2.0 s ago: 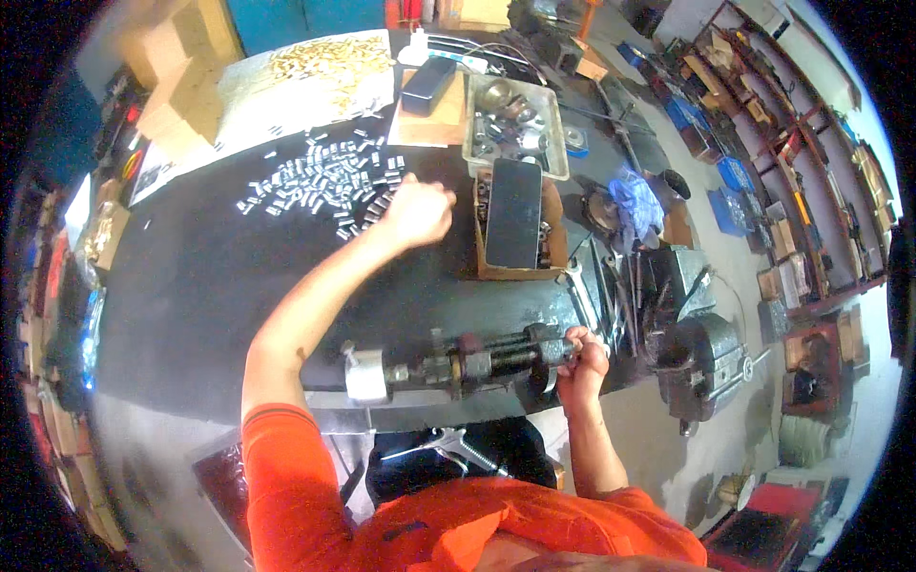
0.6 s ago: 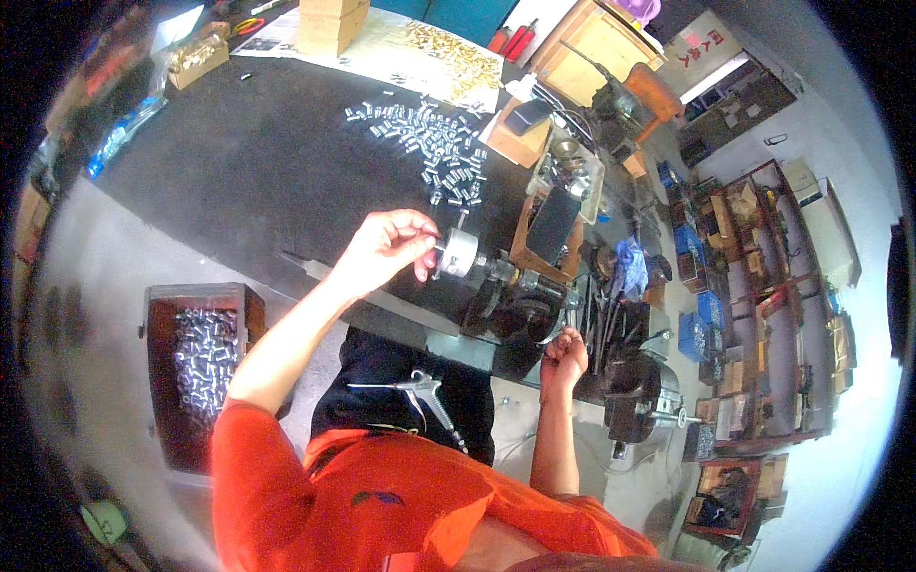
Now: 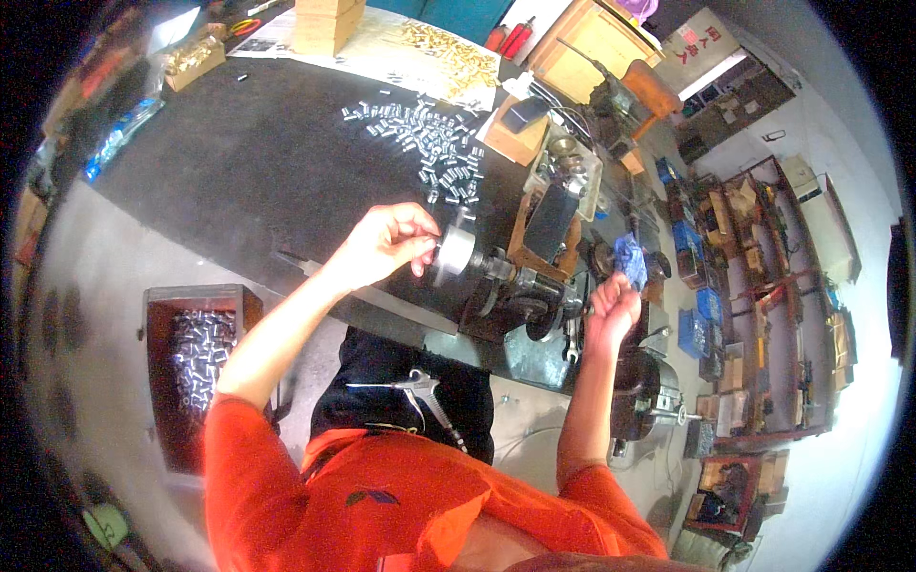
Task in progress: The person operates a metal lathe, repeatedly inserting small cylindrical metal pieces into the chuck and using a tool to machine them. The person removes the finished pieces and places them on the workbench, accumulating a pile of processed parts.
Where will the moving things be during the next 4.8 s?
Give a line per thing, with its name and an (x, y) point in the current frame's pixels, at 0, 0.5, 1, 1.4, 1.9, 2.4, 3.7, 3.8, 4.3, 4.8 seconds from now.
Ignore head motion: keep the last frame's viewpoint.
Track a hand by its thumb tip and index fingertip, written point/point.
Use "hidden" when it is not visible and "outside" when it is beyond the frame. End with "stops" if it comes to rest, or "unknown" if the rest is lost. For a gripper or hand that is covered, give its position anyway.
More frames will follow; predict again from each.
small metal cylinder: (437, 242) (437, 242) (438, 241) (437, 244) (435, 242) (405, 251) (425, 225) (432, 244) (437, 244) (439, 244)
lathe crank handle: (597, 305) (562, 345) (595, 298) (560, 348) (593, 311) (565, 296) (551, 338) (552, 335) (568, 355) (598, 302)
left hand: (432, 240)/(437, 239) (432, 244)/(436, 240) (435, 244)/(438, 236) (432, 239)/(436, 237) (431, 236)/(434, 235) (401, 244)/(403, 241) (418, 227)/(423, 217) (424, 241)/(429, 234) (430, 242)/(437, 237) (433, 245)/(439, 240)
right hand: (625, 282)/(619, 287) (586, 330)/(577, 333) (628, 285)/(618, 279) (583, 336)/(578, 334) (632, 301)/(621, 294) (584, 273)/(574, 272) (577, 325)/(564, 324) (576, 324)/(566, 323) (599, 342)/(586, 340) (631, 285)/(621, 282)

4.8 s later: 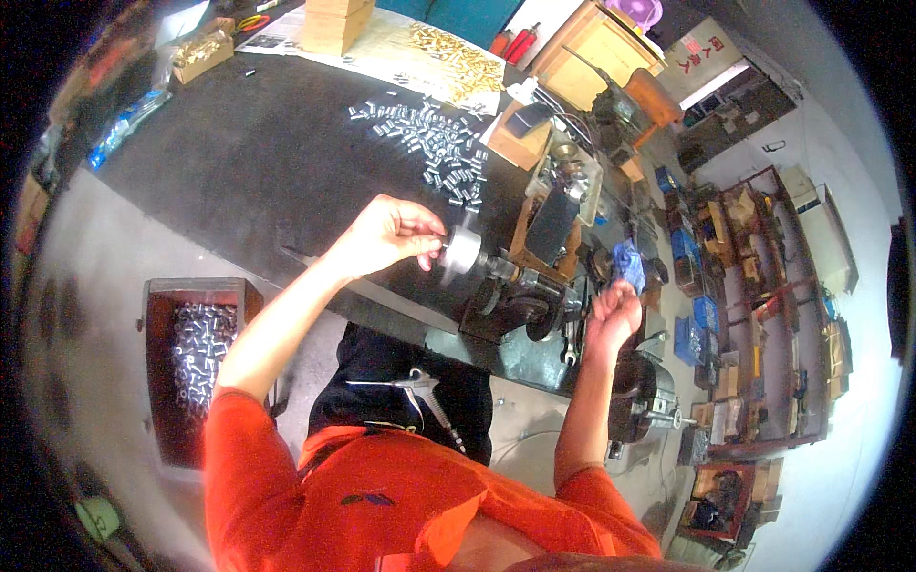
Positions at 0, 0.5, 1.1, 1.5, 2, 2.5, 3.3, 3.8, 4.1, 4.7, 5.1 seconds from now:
small metal cylinder: (444, 243) (443, 243) (445, 242) (441, 245) (439, 241) (405, 247) hidden hidden hidden hidden hidden
lathe crank handle: (597, 305) (554, 330) (587, 290) (579, 344) (578, 292) (555, 361) hidden hidden hidden hidden hidden
silver air blow gun: (421, 386) (421, 386) (421, 386) (421, 386) (421, 386) (421, 386) (412, 385) (609, 172) (550, 220) (459, 210) (478, 189)
left hand: (438, 244)/(444, 239) (437, 242)/(441, 238) (441, 244)/(443, 238) (435, 243)/(438, 235) (434, 234)/(437, 230) (397, 240)/(399, 236) (250, 321)/(250, 308) (332, 213)/(336, 212) (333, 222)/(335, 220) (259, 223)/(257, 220) (270, 204)/(271, 201)
right hand: (629, 288)/(619, 285) (572, 320)/(564, 320) (612, 268)/(603, 264) (611, 331)/(600, 333) (604, 269)/(593, 265) (573, 355)/(570, 344) (438, 419)/(427, 402) (614, 204)/(615, 218) (574, 246)/(581, 251) (485, 236)/(500, 244) (499, 211)/(508, 222)

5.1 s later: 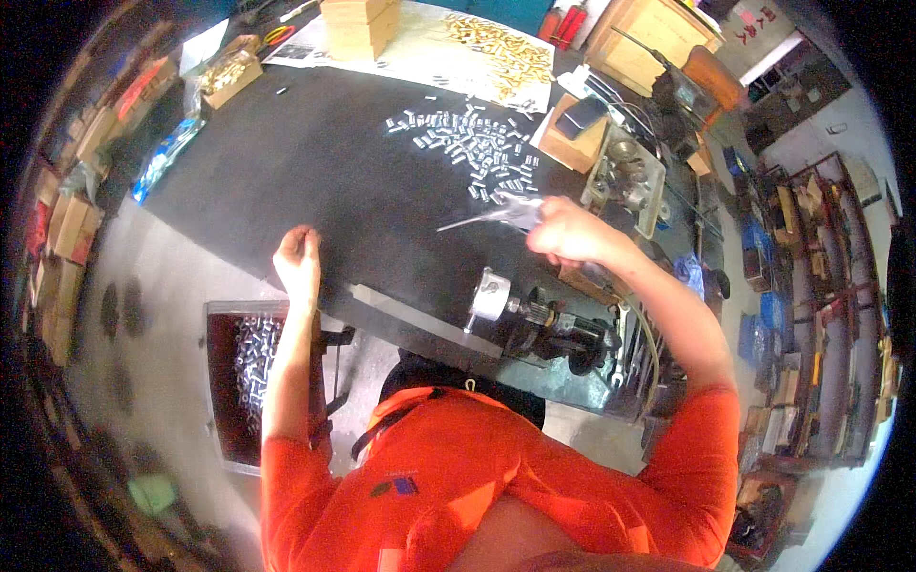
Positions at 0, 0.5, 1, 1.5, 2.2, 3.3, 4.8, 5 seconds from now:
silver air blow gun: (518, 214) (590, 216) (490, 39) (459, 83) (597, 209) (471, 405) hidden hidden
pile of small metal cylinders: (475, 143) (475, 143) (475, 143) (475, 143) (475, 143) (475, 143) (469, 182) (462, 195)
left hand: (312, 233)/(312, 229) (390, 146)/(384, 139) (395, 123)/(382, 111) (378, 131)/(367, 122) (423, 107)/(412, 100) (428, 143)/(422, 132) (463, 146)/(468, 139) (458, 157)/(463, 150)
right hand: (539, 242)/(549, 251) (600, 257)/(585, 237) (495, 59)/(506, 71) (472, 102)/(481, 111) (605, 257)/(590, 244) (491, 435)/(491, 424) (500, 174)/(490, 150) (495, 191)/(485, 162)

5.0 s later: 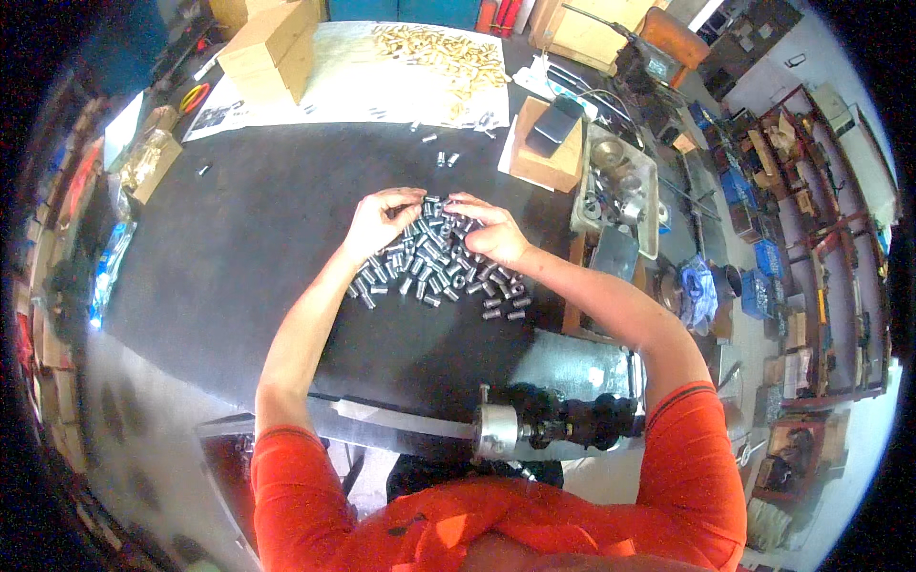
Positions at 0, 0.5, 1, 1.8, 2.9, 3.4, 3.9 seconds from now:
pile of small metal cylinders: (432, 257) (426, 297) (439, 297) (440, 300) (432, 319) (422, 317) (422, 317)
left hand: (417, 209)/(422, 199) (410, 258)/(414, 247) (406, 260)/(409, 245) (408, 260)/(410, 249) (401, 271)/(404, 267) (376, 265)/(381, 259) (356, 278)/(357, 265)
right hand: (470, 241)/(451, 210) (464, 292)/(441, 257) (521, 297)/(514, 266) (534, 237)/(530, 224) (506, 254)/(506, 243) (561, 308)/(538, 292) (494, 471)/(495, 472)

